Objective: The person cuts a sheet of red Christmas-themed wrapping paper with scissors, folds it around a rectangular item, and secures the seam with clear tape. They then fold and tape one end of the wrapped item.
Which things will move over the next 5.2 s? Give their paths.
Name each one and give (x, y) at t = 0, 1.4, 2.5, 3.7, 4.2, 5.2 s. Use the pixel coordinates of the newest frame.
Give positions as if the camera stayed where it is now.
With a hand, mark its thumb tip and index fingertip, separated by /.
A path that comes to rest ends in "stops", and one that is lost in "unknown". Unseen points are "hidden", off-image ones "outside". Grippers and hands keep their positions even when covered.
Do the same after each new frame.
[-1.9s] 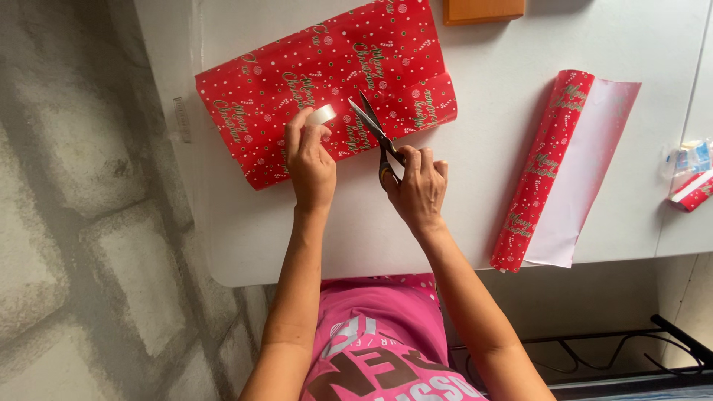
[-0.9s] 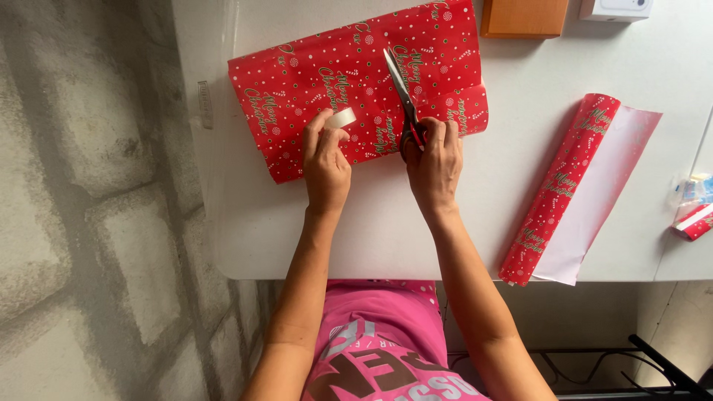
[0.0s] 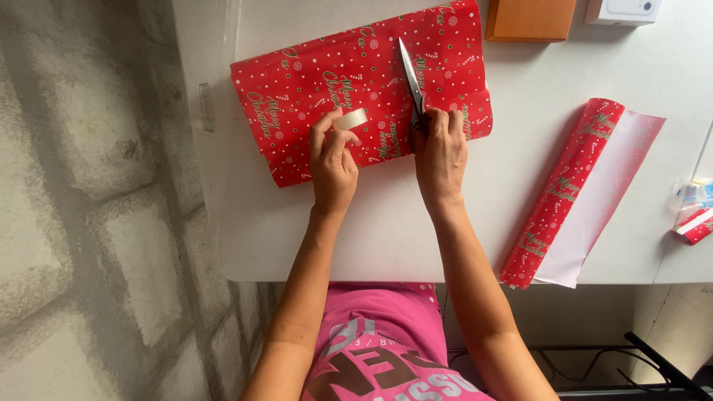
black and yellow scissors: (418, 101) (425, 118) stops
roll of clear tape: (350, 120) (359, 164) (348, 182) (324, 176) (322, 171) (317, 151)
left hand: (340, 138)/(353, 142) (344, 180)/(353, 186) (360, 184)/(350, 175) (330, 173)/(325, 154) (331, 161)/(322, 160) (324, 137)/(314, 152)
right hand: (420, 130)/(429, 113) (379, 156)/(376, 157) (367, 165)/(374, 172) (362, 152)/(369, 155) (361, 148)/(369, 151) (366, 126)/(372, 131)

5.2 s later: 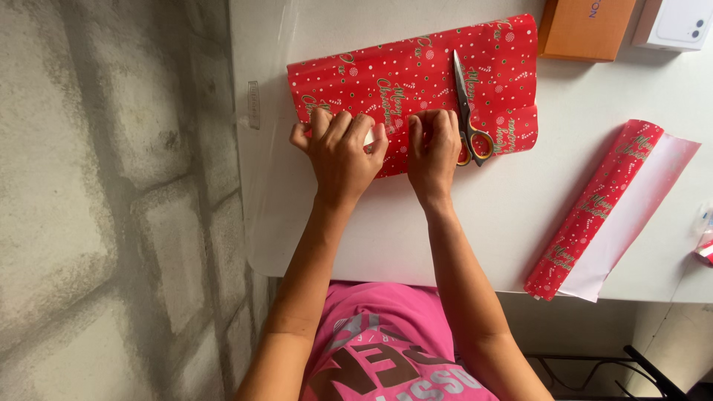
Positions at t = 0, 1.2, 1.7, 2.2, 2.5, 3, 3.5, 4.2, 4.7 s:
roll of clear tape: (368, 136) (401, 80) (400, 72) (401, 69) (400, 70) stops
left hand: (376, 122)/(365, 136) (410, 65)/(395, 77) (409, 60)/(394, 69) (406, 58)/(394, 66) (404, 58)/(393, 66) stops
right hand: (414, 116)/(418, 122) (444, 61)/(449, 69) (444, 56)/(449, 62) (441, 52)/(448, 59) (438, 53)/(447, 60) (438, 54)/(448, 63) (436, 50)/(454, 55) (446, 81)/(437, 44) (439, 84)/(431, 52)

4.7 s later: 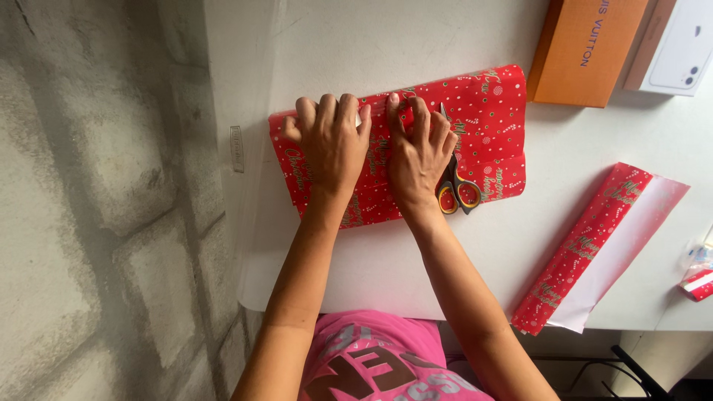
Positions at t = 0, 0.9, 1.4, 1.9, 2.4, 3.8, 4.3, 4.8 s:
black and yellow scissors: (452, 165) (452, 165) (452, 165) (453, 162) (442, 163) (394, 171) (383, 184) (377, 186)
roll of clear tape: (358, 118) (350, 138) (350, 138) (350, 138) (350, 138) (344, 142) (340, 144) (339, 144)
left hand: (366, 106)/(350, 114) (417, 207)/(389, 143) (403, 203)/(375, 151) (394, 200)/(376, 159) (433, 214)/(423, 172) (334, 149)/(331, 121) (329, 151)/(327, 130) (328, 151)/(324, 130)
right hand: (405, 128)/(395, 98) (385, 164)/(407, 123) (398, 172)/(423, 130) (449, 182)/(474, 160) (448, 205)/(463, 203) (401, 216)/(421, 212) (398, 217)/(402, 226) (402, 215)/(395, 225)

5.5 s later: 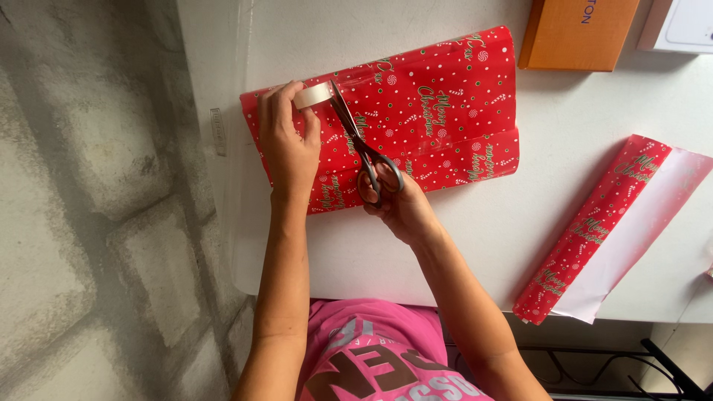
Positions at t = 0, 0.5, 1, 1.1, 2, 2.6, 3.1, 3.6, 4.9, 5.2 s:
black and yellow scissors: (358, 143) (355, 142) (355, 152) (353, 156) (464, 110) (479, 106) (560, 64) (596, 18) (582, 43) (582, 43)
roll of clear tape: (313, 96) (310, 95) (290, 94) (283, 94) (347, 101) (405, 108) (531, 61) (573, 11) (549, 42) (549, 42)
left hand: (305, 107)/(298, 84) (304, 107)/(297, 85) (286, 105)/(278, 87) (281, 105)/(273, 87) (344, 114)/(335, 96) (398, 121)/(395, 103) (515, 75)/(523, 48) (544, 29)/(565, 0) (489, 83)/(499, 41) (442, 112)/(439, 73)
right hand: (382, 163)/(375, 183) (378, 162)/(373, 184) (370, 172)/(368, 186) (365, 178)/(365, 189) (457, 145)/(473, 150) (470, 142)/(485, 145) (542, 103)/(557, 109) (573, 60)/(588, 66) (538, 79)/(576, 48) (451, 103)/(480, 61)

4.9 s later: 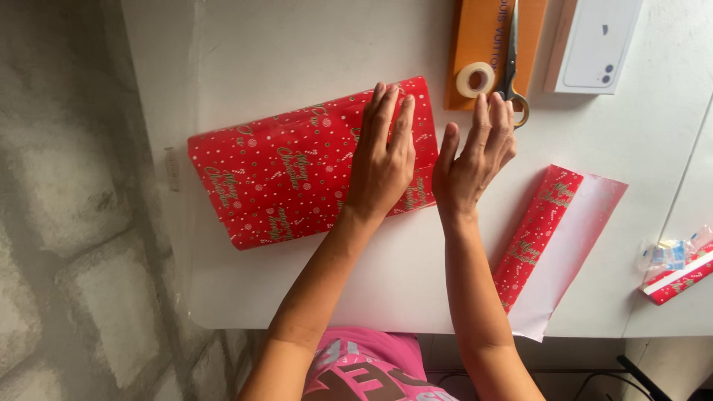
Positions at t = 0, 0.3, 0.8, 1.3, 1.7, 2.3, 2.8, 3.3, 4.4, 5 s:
package wrapped in red Christmas paper: (316, 166) (307, 176) (305, 178) (308, 179) (307, 177) (310, 171) (314, 178) (305, 191) (293, 187) (289, 184)
left hand: (407, 128)/(407, 93) (365, 156)/(356, 122) (303, 166)/(286, 133) (305, 168)/(289, 132) (307, 164)/(289, 129) (306, 163)/(288, 129) (310, 174)/(294, 139) (330, 193)/(334, 165) (358, 180)/(368, 157) (353, 152)/(359, 129)
right hand: (455, 123)/(484, 95) (377, 146)/(397, 108) (306, 163)/(300, 126) (307, 166)/(300, 129) (306, 166)/(302, 127) (310, 165)/(310, 125) (313, 177)/(314, 137) (335, 208)/(357, 175) (342, 208)/(367, 179) (343, 205)/(374, 179)

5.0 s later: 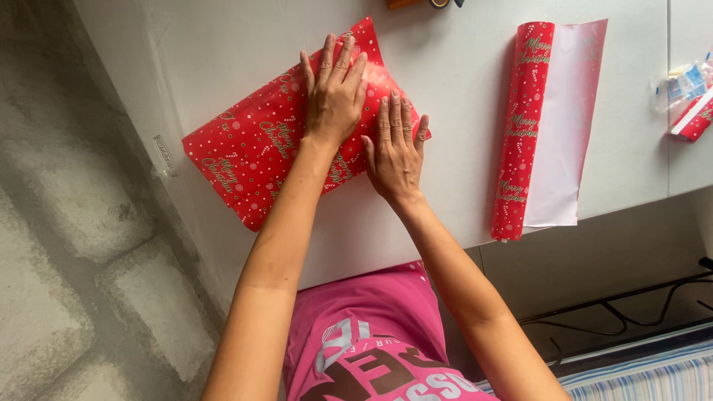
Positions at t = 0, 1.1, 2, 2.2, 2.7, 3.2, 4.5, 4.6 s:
left hand: (363, 81)/(363, 56) (329, 87)/(304, 52) (333, 93)/(310, 54) (330, 96)/(299, 60) (331, 106)/(302, 70) (349, 136)/(339, 103) (381, 145)/(389, 114) (383, 141)/(388, 107)
right hand: (365, 136)/(389, 99) (326, 183)/(347, 118) (331, 187)/(347, 120) (326, 192)/(345, 122) (325, 191)/(342, 124) (335, 191)/(355, 128) (375, 166)/(392, 135) (374, 166)/(392, 135)

